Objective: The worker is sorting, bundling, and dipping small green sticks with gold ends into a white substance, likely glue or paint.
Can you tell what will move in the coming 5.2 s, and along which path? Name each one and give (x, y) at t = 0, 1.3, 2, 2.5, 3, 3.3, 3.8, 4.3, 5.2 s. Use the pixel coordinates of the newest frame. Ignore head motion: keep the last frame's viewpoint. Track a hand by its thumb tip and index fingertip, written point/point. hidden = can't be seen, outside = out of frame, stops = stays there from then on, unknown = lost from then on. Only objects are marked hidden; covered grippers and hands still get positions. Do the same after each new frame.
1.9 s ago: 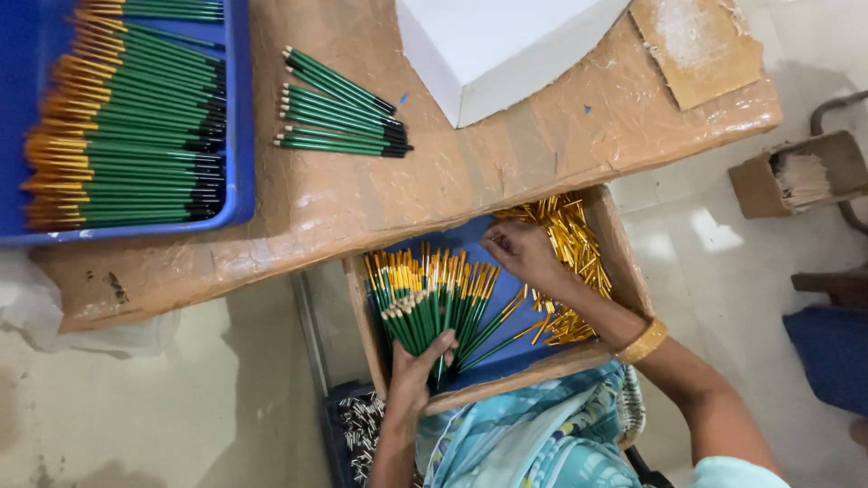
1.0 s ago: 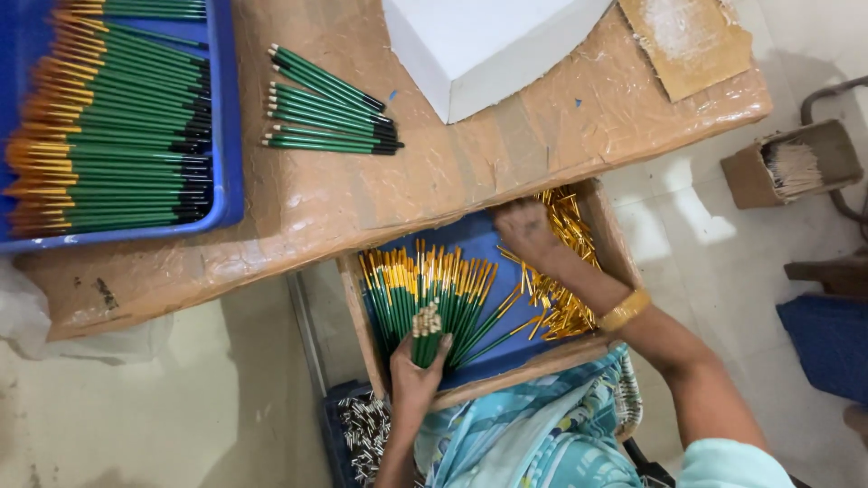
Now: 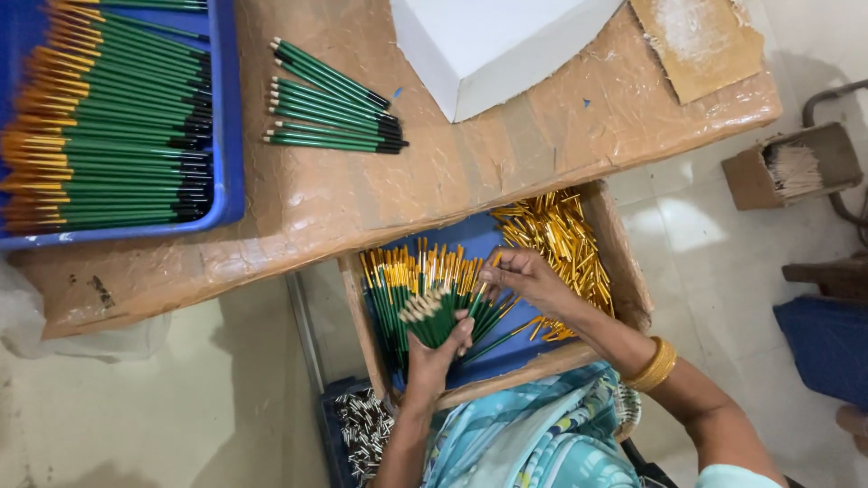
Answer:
bundle of green brush handles: (433, 323) (437, 314) (415, 324) (427, 320) (419, 340) (422, 320) (437, 316) (451, 336) (433, 322)
left hand: (468, 325)/(466, 316) (473, 319)/(472, 308) (448, 329)/(445, 320) (463, 323)/(461, 311) (443, 338)/(436, 328) (449, 324)/(445, 315) (468, 322)/(471, 309) (459, 338)/(447, 320) (467, 329)/(468, 317)
right hand: (487, 274)/(485, 281) (504, 267)/(502, 269) (494, 229)/(494, 223) (489, 266)/(487, 270) (520, 234)/(527, 239) (538, 229)/(537, 231) (513, 257)/(507, 262) (507, 274)/(502, 272) (499, 272)/(495, 276)

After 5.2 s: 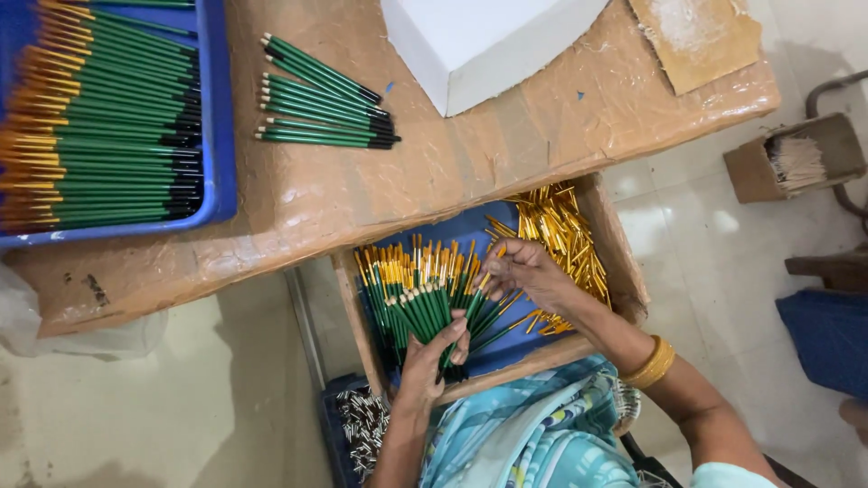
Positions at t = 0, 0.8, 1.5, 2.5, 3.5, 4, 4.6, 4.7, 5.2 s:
bundle of green brush handles: (426, 319) (402, 328) (445, 330) (410, 322) (438, 332) (406, 333) (423, 319) (427, 325) (406, 337)
left hand: (460, 324)/(460, 312) (434, 329)/(431, 322) (463, 332)/(458, 316) (438, 321)/(429, 306) (458, 333)/(455, 322) (427, 335)/(425, 324) (458, 324)/(459, 312) (462, 326)/(460, 316) (428, 336)/(424, 324)
right hand: (490, 266)/(486, 271) (493, 234)/(493, 227) (485, 284)/(484, 289) (463, 243)/(471, 246) (480, 284)/(478, 294) (494, 234)/(482, 218) (485, 269)/(481, 274) (483, 276)/(481, 283) (495, 230)/(487, 215)

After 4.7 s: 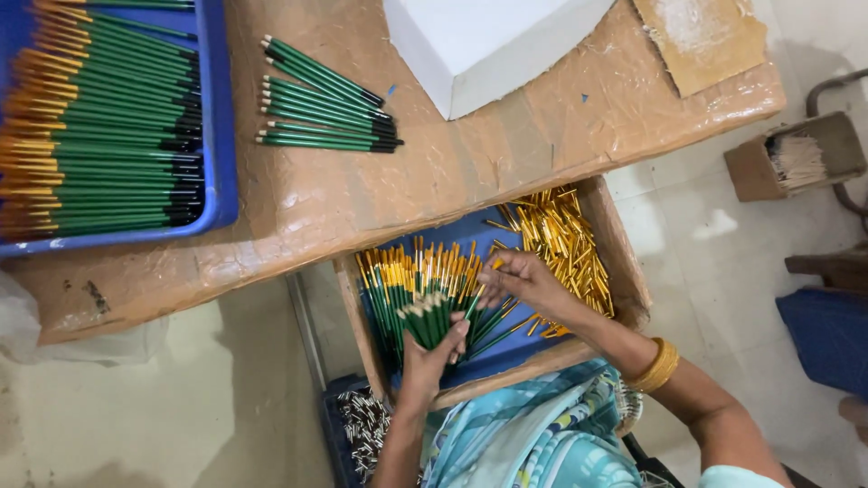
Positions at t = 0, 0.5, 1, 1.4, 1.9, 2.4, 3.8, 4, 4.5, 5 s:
bundle of green brush handles: (429, 325) (408, 337) (421, 318) (445, 331) (404, 332) (426, 320) (425, 320) (436, 334) (408, 336) (422, 315)
left hand: (463, 327)/(462, 317) (430, 337)/(426, 325) (453, 324)/(455, 311) (455, 330)/(450, 319) (430, 333)/(426, 315) (458, 328)/(461, 314) (463, 333)/(457, 323) (453, 340)/(452, 331) (430, 331)/(423, 313) (455, 320)/(456, 301)
right hand: (486, 276)/(484, 284) (496, 230)/(489, 215) (488, 260)/(485, 266) (484, 272)/(482, 278) (506, 233)/(510, 228) (496, 259)/(492, 266) (484, 275)/(481, 280) (481, 279)/(480, 286) (503, 228)/(508, 227) (503, 226)/(503, 219)

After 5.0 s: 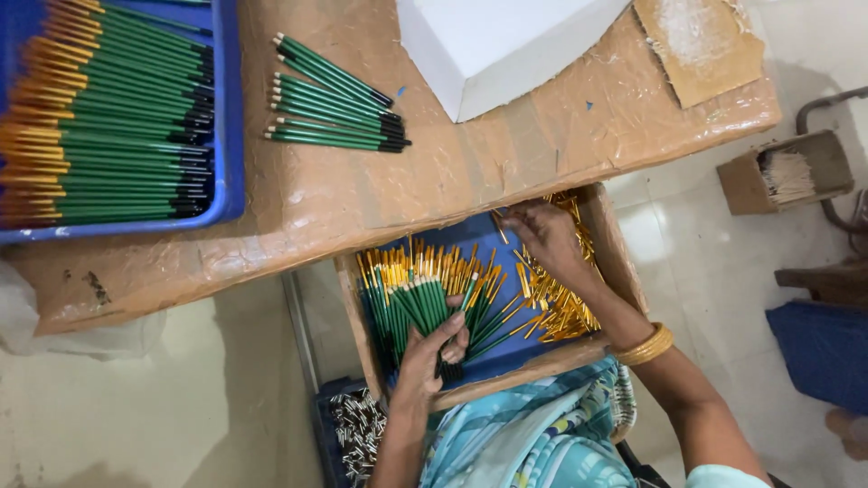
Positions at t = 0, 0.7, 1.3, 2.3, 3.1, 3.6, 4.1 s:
bundle of green brush handles: (426, 312) (447, 328) (411, 328) (429, 317) (425, 339) (418, 321) (441, 331)
gold brush tip: hidden hidden hidden hidden hidden (488, 247) (490, 281)
left hand: (459, 317)/(460, 299) (467, 324)/(463, 313) (436, 329)/(437, 316) (457, 325)/(466, 312) (438, 341)/(431, 325) (449, 326)/(453, 309) (462, 332)/(464, 322)
right hand: (508, 226)/(509, 219) (494, 270)/(500, 275) (505, 240)/(512, 242) (502, 259)/(496, 266) (492, 234)/(503, 239) (487, 245)/(485, 244) (484, 279)/(483, 289)

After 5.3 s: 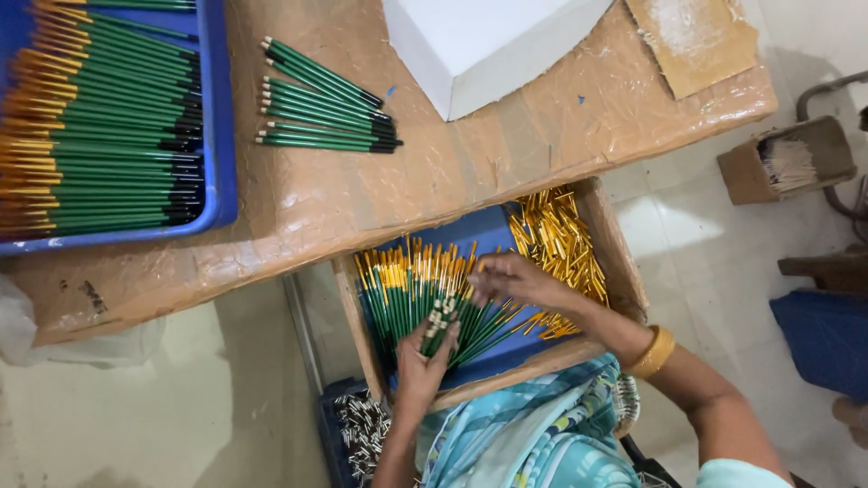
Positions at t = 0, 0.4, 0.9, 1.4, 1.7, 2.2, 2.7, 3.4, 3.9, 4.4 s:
bundle of green brush handles: (435, 332) (409, 325) (424, 316) (454, 333) (416, 338) (423, 319) (432, 328) (423, 311) (438, 329) (406, 332)
gold brush tip: hidden hidden hidden hidden hidden hidden hidden (487, 250) (478, 277) hidden
left hand: (451, 329)/(448, 317) (430, 329)/(420, 318) (455, 320)/(464, 307) (452, 340)/(450, 313) (430, 341)/(427, 328) (454, 324)/(458, 308) (437, 329)/(429, 317) (453, 318)/(461, 303) (459, 323)/(461, 313) (429, 333)/(432, 321)
right hand: (476, 272)/(478, 275) (509, 220)/(507, 206) (489, 254)/(484, 261) (484, 275)/(486, 283) (506, 235)/(503, 228) (488, 257)/(487, 263) (494, 243)/(493, 247) (485, 250)/(481, 254) (471, 282)/(474, 291) (500, 232)/(491, 220)

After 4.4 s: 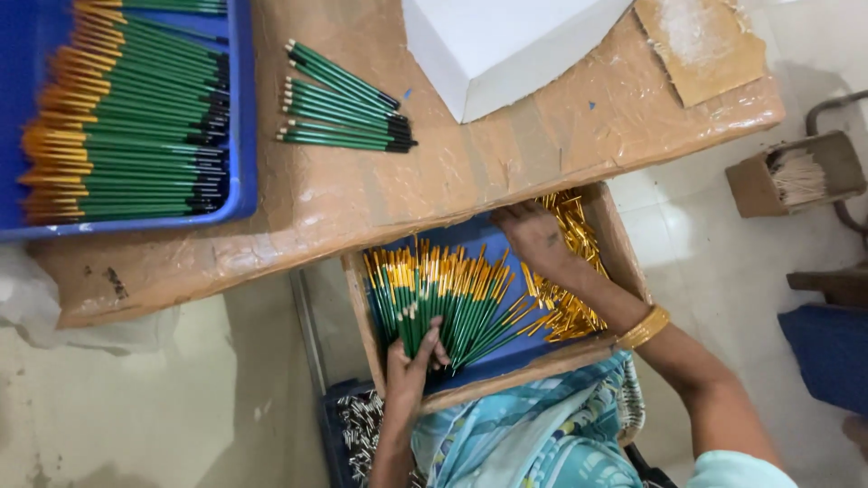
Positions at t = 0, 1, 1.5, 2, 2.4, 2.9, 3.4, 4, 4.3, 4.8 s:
bundle of green brush handles: (412, 331) (414, 338) (422, 316) (439, 333) (418, 330) (415, 326) (438, 320) (412, 337) (420, 322) (429, 331)
gold brush tip: hidden hidden (490, 248) (487, 280) hidden hidden hidden hidden hidden hidden
gold brush tip: hidden hidden hidden hidden hidden hidden hidden hidden (485, 258) (482, 284)
left hand: (435, 332)/(438, 320) (431, 339)/(433, 328) (451, 323)/(454, 307) (457, 333)/(459, 320) (432, 343)/(435, 332) (442, 334)/(439, 314) (468, 331)/(472, 315) (429, 343)/(431, 327) (445, 332)/(452, 316) (450, 336)/(453, 323)
right hand: (508, 232)/(499, 221) (510, 230)/(501, 217) (488, 251)/(485, 250) (482, 285)/(482, 292) (541, 207)/(536, 185) (508, 234)/(506, 231) (492, 278)/(490, 283) (488, 229)/(479, 218) (479, 260)/(475, 265) (476, 294)/(476, 302)

